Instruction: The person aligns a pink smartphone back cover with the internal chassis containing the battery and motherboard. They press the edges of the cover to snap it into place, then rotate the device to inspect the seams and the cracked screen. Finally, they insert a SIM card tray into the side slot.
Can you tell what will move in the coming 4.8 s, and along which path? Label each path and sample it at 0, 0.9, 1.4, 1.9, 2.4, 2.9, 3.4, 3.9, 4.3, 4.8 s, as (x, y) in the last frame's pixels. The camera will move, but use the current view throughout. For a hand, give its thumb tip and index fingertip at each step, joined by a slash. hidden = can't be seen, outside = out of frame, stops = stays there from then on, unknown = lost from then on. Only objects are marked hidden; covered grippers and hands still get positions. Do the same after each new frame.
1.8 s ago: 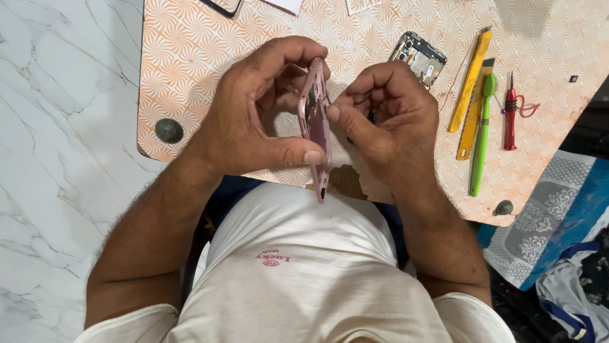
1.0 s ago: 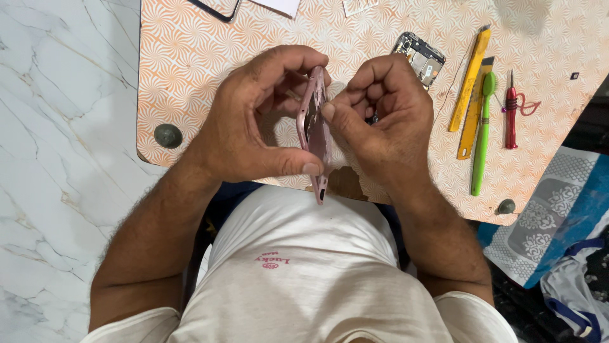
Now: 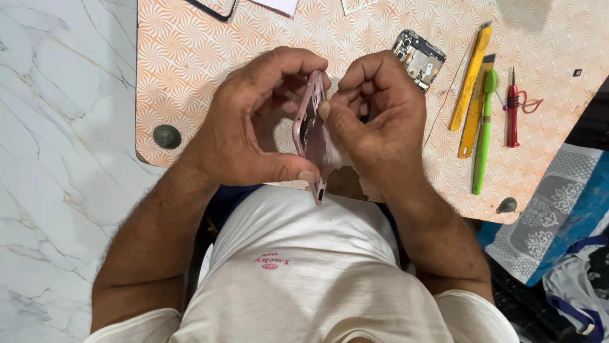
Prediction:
pink phone back cover: (312, 136) (304, 139) (300, 135) (293, 131) (299, 125) (302, 128) (294, 128) (293, 126) (284, 134) (285, 134)
phone chassis with cracked screen: (402, 84) (402, 84) (402, 84) (402, 84) (419, 92) (410, 80) (385, 76) (361, 86) (407, 98) (429, 86)
left hand: (314, 183)/(315, 72) (299, 149)/(303, 62) (291, 137)/(297, 56) (289, 132)/(294, 50) (289, 127)/(293, 43) (295, 133)/(299, 42) (285, 136)/(289, 43) (282, 134)/(290, 41) (268, 131)/(287, 40) (268, 135)/(286, 39)
right hand: (327, 107)/(346, 88) (343, 93)/(352, 84) (379, 102)/(387, 95) (384, 123)/(401, 113) (367, 131)/(403, 101) (371, 118)/(422, 49) (393, 121)/(423, 45) (368, 113)/(384, 89) (440, 112)/(397, 92) (450, 100)/(410, 89)

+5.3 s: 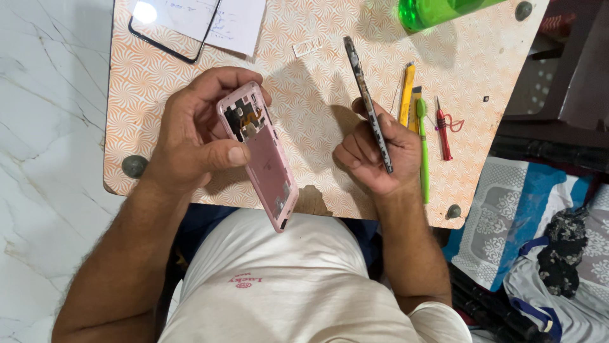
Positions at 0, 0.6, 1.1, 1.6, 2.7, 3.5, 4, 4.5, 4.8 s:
phone chassis with cracked screen: (368, 105) (333, 116) (337, 112) (360, 119) (356, 125) (358, 123) (357, 122) (349, 134) (340, 141)
right hand: (391, 117)/(359, 109) (364, 128)/(338, 122) (367, 125)/(338, 108) (381, 129)/(358, 129) (360, 143)/(374, 130) (359, 145)/(384, 127) (356, 139)/(377, 125) (351, 147)/(366, 137) (347, 153)/(363, 144)

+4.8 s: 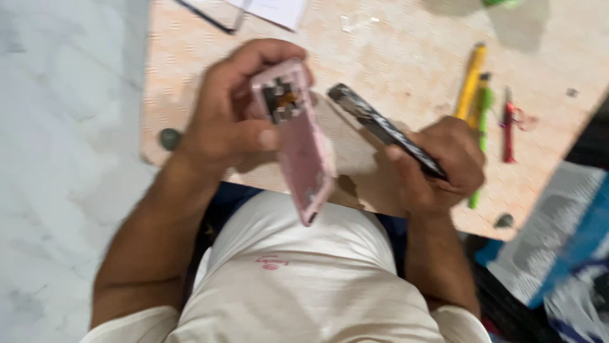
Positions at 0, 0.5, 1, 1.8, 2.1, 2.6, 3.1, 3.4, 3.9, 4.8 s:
pink phone back cover: (293, 140) (297, 134) (299, 131) (298, 128) (298, 129) (296, 130) (297, 130) (290, 130) (303, 122) (302, 130)
phone chassis with cracked screen: (387, 131) (391, 128) (417, 114) (441, 90) (441, 90) (438, 88) (455, 85) (467, 99) (451, 157) (430, 138)
left hand: (277, 136)/(302, 59) (280, 131)/(301, 54) (282, 128)/(304, 46) (281, 126)/(294, 45) (282, 124)/(295, 45) (280, 125)/(298, 46) (282, 126)/(301, 40) (276, 126)/(294, 50) (285, 119)/(300, 43) (286, 127)/(301, 48)
right hand: (391, 144)/(411, 136) (392, 138)/(414, 131) (451, 128)/(433, 94) (465, 109)/(447, 82) (466, 110)/(446, 84) (464, 109)/(446, 81) (454, 124)/(447, 86) (442, 139)/(445, 107) (466, 158)/(462, 165) (430, 137)/(430, 139)

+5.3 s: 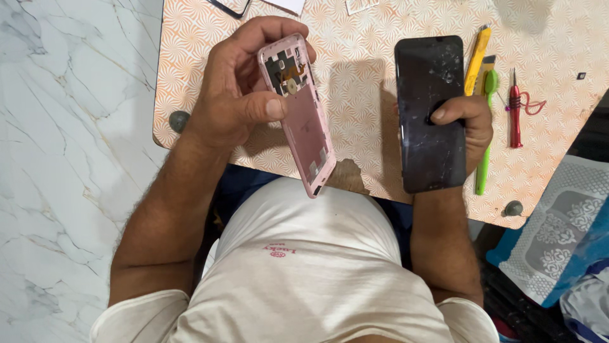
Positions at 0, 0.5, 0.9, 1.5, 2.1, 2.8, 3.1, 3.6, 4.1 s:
phone chassis with cracked screen: (431, 114) (417, 122) (430, 124) (401, 128) (442, 126) (464, 105) (474, 103) (425, 108) (402, 113)
right hand: (433, 111)/(440, 116) (415, 116)/(430, 114) (428, 134)/(444, 109) (402, 127)/(414, 122) (427, 137)/(442, 109) (468, 119)/(430, 112) (485, 113)/(435, 107) (436, 123)/(420, 113) (408, 111)/(396, 108)

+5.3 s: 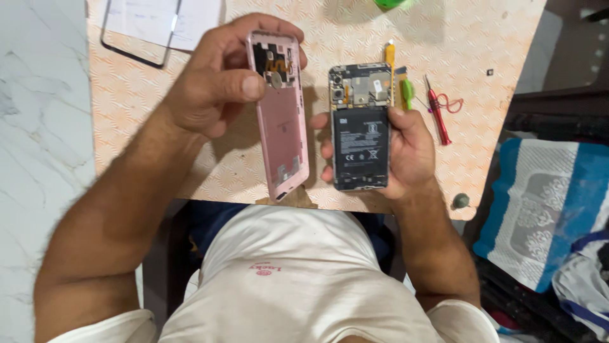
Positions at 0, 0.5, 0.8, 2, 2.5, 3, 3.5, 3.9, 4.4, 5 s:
pink phone back cover: (280, 115) (271, 120) (262, 114) (268, 110) (278, 110) (289, 111) (283, 112) (290, 110) stops
phone chassis with cracked screen: (361, 127) (364, 130) (352, 120) (383, 132) (350, 103) (361, 102) (372, 111) (351, 106) (344, 108) (336, 107)
left hand: (257, 89)/(292, 42) (249, 97)/(287, 47) (239, 96)/(278, 43) (246, 89)/(277, 43) (265, 97)/(284, 41) (265, 112)/(298, 44) (253, 102)/(300, 43) (266, 108)/(304, 45) (272, 110)/(304, 48) (280, 111)/(307, 47)
right hand: (398, 103)/(335, 111) (398, 131)/(349, 98) (352, 134)/(360, 92) (400, 130)/(382, 95) (360, 111)/(332, 92) (372, 120)/(361, 88) (384, 125)/(367, 95) (364, 120)/(348, 100) (352, 119)/(347, 113) (348, 119)/(343, 114)

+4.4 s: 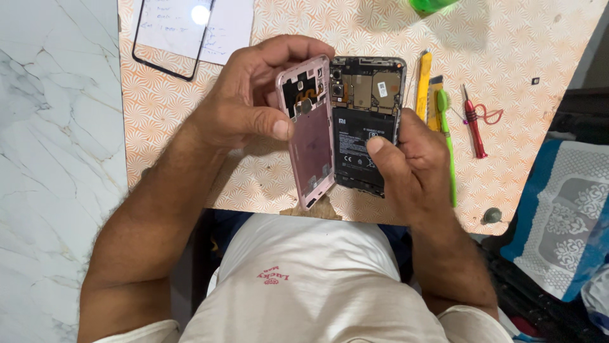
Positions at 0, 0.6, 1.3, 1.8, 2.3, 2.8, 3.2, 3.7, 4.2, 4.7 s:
pink phone back cover: (307, 131) (310, 130) (317, 124) (318, 120) (318, 118) (315, 116) (315, 111) (316, 100) (300, 104) (302, 112)
phone chassis with cracked screen: (365, 125) (357, 123) (354, 118) (343, 115) (335, 114) (328, 113) (324, 108) (326, 99) (300, 103) (301, 112)
left hand: (287, 132)/(324, 60) (296, 132)/(328, 59) (312, 127)/(331, 48) (323, 128)/(330, 45) (324, 129)/(328, 46) (323, 130)/(325, 44) (323, 128)/(324, 38) (326, 121)/(322, 39) (309, 82)/(314, 51) (316, 77)/(305, 72)
right hand: (374, 137)/(368, 129) (369, 137)/(365, 131) (357, 133)/(360, 123) (345, 135)/(351, 116) (328, 140)/(336, 98) (317, 150)/(335, 93) (312, 150)/(332, 87) (307, 147)/(334, 87) (315, 132)/(338, 85) (315, 142)/(314, 133)

